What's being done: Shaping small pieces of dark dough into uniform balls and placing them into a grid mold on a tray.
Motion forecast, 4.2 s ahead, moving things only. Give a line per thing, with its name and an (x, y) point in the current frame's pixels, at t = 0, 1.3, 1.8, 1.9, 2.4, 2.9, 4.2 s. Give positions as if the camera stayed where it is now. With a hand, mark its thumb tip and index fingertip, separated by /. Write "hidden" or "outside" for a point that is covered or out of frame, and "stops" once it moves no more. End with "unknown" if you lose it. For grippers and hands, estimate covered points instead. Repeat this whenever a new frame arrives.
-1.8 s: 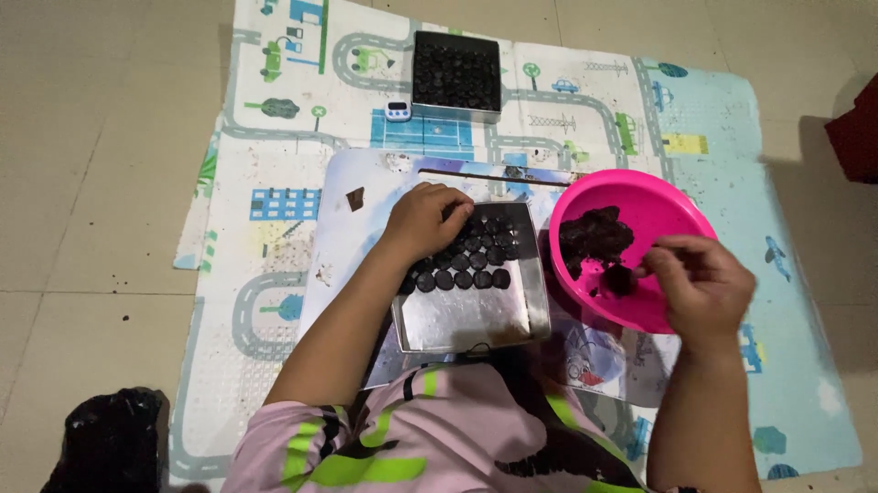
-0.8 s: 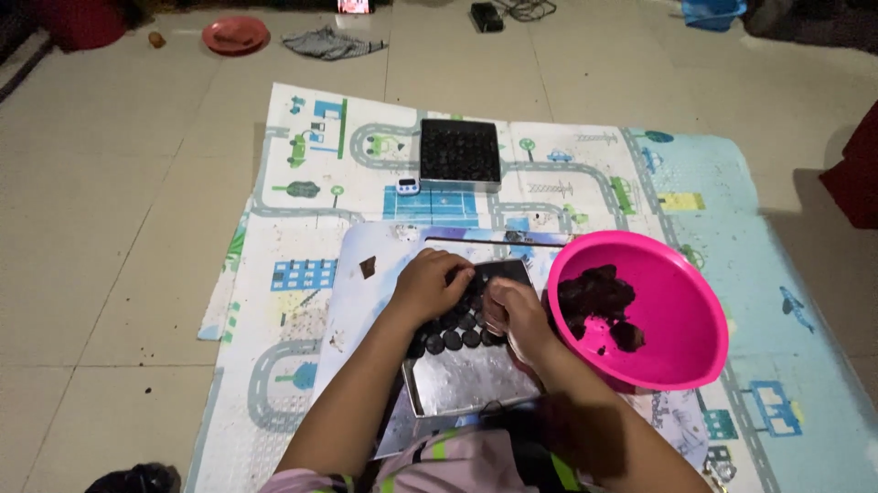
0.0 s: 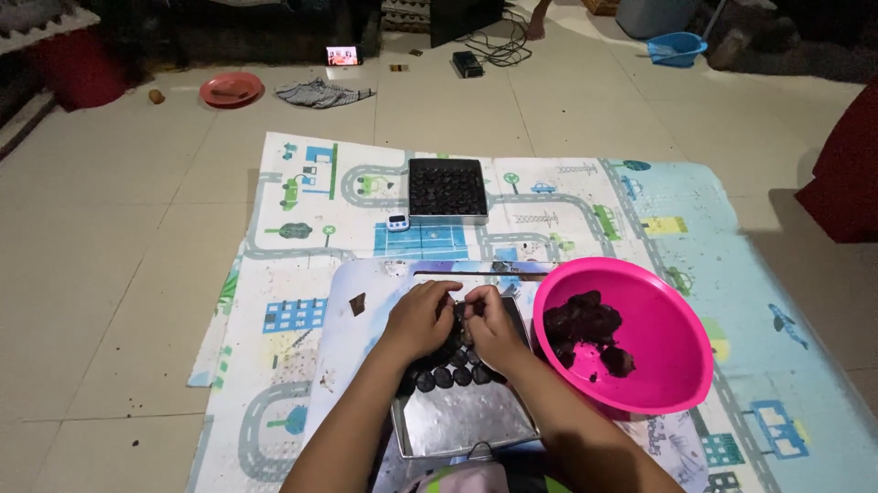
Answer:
small piece of dark dough: (464, 310) (455, 297) (451, 295) (451, 294) (452, 306) (447, 304) (456, 301)
left hand: (447, 309)/(459, 288) (443, 302)/(457, 290) (443, 301)/(456, 287) (443, 302)/(456, 288) (463, 329)/(471, 289) (462, 314)/(466, 294) (465, 313)/(468, 291)
right hand: (474, 317)/(468, 302) (468, 304)/(459, 298) (458, 299)/(452, 294) (458, 302)/(452, 299) (458, 295)/(461, 318) (457, 296)/(461, 326) (476, 291)/(457, 305)

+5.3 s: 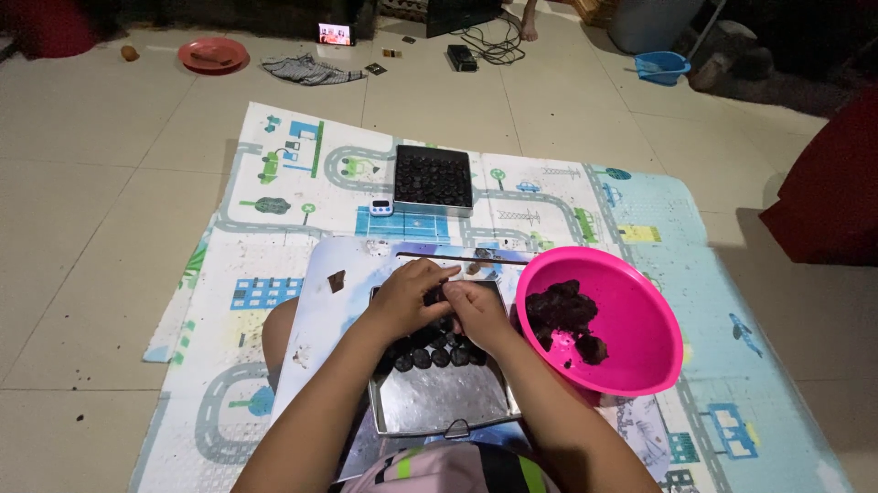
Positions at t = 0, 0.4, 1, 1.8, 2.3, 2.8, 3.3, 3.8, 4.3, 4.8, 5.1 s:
small piece of dark dough: (438, 293) (449, 288) (436, 289) (438, 289) (448, 287) stops
left hand: (451, 307)/(457, 273) (446, 289)/(447, 280) (447, 301)/(451, 280) (449, 307)/(451, 281) (445, 281)/(439, 286) (447, 279)/(436, 302) (444, 279)/(433, 301) (445, 278)/(431, 305) (446, 277)/(439, 298) (444, 280)/(439, 292) (442, 273)/(435, 298)
right hand: (452, 287)/(440, 301) (461, 275)/(453, 313) (452, 287)/(443, 300) (452, 281)/(448, 306) (459, 283)/(452, 287) (442, 295)/(444, 276) (436, 302)/(438, 275) (438, 300)/(440, 279) (441, 300)/(445, 269) (438, 300)/(442, 268) (454, 282)/(451, 288)

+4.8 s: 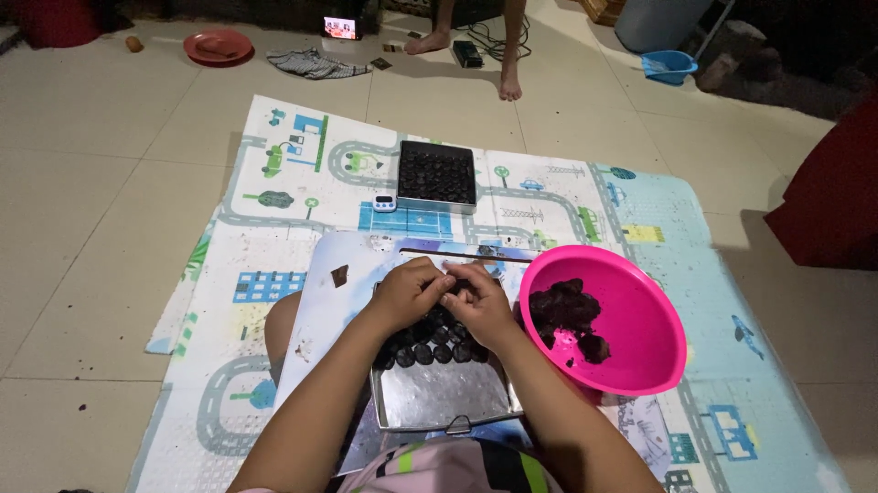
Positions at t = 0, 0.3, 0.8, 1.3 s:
left hand: (447, 279)/(442, 291) (446, 272)/(438, 296) (453, 293)/(452, 280) (455, 302)/(457, 280)
right hand: (442, 298)/(446, 266) (458, 280)/(454, 287) (461, 275)/(451, 296) (460, 276)/(453, 300)

